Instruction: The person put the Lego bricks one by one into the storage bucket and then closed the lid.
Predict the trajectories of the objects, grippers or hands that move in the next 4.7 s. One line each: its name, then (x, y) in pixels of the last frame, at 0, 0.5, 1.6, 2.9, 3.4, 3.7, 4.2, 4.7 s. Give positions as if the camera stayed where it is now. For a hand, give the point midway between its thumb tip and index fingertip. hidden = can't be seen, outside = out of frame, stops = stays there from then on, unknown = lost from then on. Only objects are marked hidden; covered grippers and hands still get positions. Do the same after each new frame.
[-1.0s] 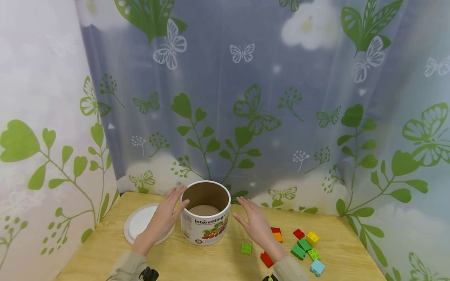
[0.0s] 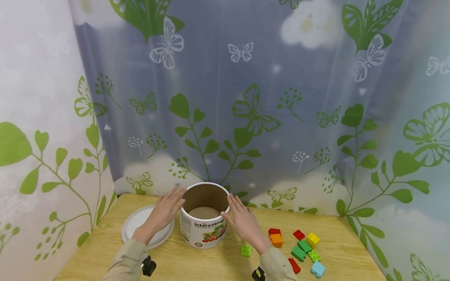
white storage bucket: (205, 215) (208, 222) (208, 239) (209, 248) stops
left hand: (187, 193) (190, 198) (187, 213) (195, 217) stops
right hand: (225, 201) (229, 207) (231, 223) (233, 233) (234, 233) (247, 230) (294, 225) (309, 247)

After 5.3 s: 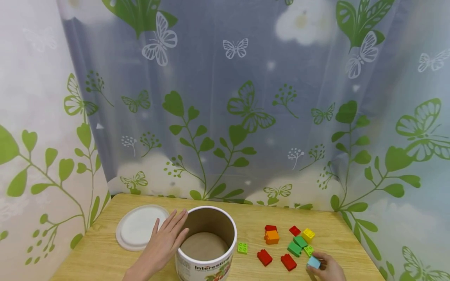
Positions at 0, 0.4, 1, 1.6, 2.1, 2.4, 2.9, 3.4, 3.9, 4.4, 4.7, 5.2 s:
light blue brick: (314, 263) (313, 261) (310, 251) (303, 245) (293, 237) (284, 232) (265, 225) (245, 215) (224, 215) (213, 219) (211, 223) (211, 223)
right hand: (305, 256) (305, 254) (302, 243) (295, 237) (285, 230) (277, 227) (260, 219) (241, 210) (221, 210) (211, 215) (208, 218) (208, 219)

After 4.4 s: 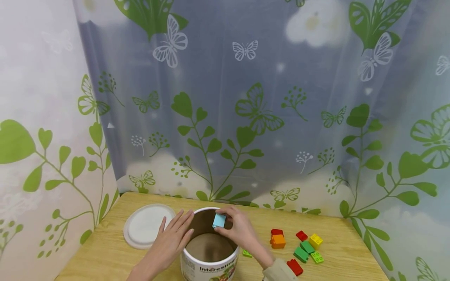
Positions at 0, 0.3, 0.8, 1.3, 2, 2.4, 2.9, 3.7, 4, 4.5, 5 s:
light blue brick: (219, 221) (217, 224) (217, 224) (215, 246) stops
yellow brick: (316, 240) (316, 240) (316, 240) (316, 240) (316, 240) (316, 240) (316, 240) (316, 240) (316, 239) (316, 236) (310, 229)
right hand: (216, 217) (214, 219) (214, 220) (217, 213) (238, 210) (256, 210) (283, 216) (308, 226) (309, 228) (310, 231) (304, 223)

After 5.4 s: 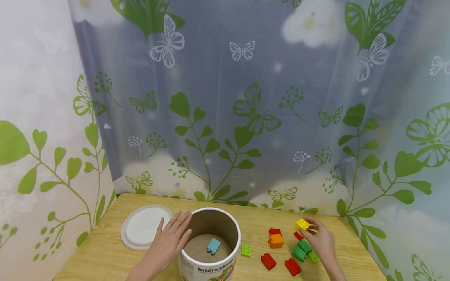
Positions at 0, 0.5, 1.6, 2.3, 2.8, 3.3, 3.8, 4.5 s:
yellow brick: (303, 224) (290, 218) (244, 209) (217, 225) (215, 232) (218, 259) stops
right hand: (297, 219) (285, 213) (240, 205) (215, 219) (213, 227) (218, 217) (233, 211) (271, 213)

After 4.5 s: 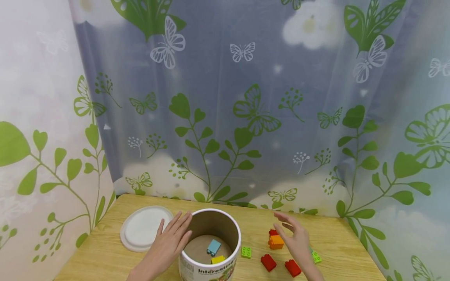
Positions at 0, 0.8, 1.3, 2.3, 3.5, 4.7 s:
lime green brick: (316, 257) (315, 256) (314, 255) (312, 247) (279, 227) (219, 222)
right hand: (271, 214) (303, 236) (306, 248) (304, 242) (273, 224) (217, 218)

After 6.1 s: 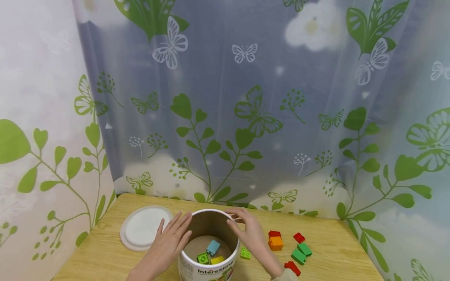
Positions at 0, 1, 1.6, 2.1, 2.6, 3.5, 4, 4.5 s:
green brick: (304, 249) (304, 249) (304, 249) (303, 247) (302, 247) (298, 234) (290, 228) (273, 218)
right hand: (226, 212) (278, 213) (297, 230) (298, 240) (298, 241) (293, 229) (285, 221) (268, 213)

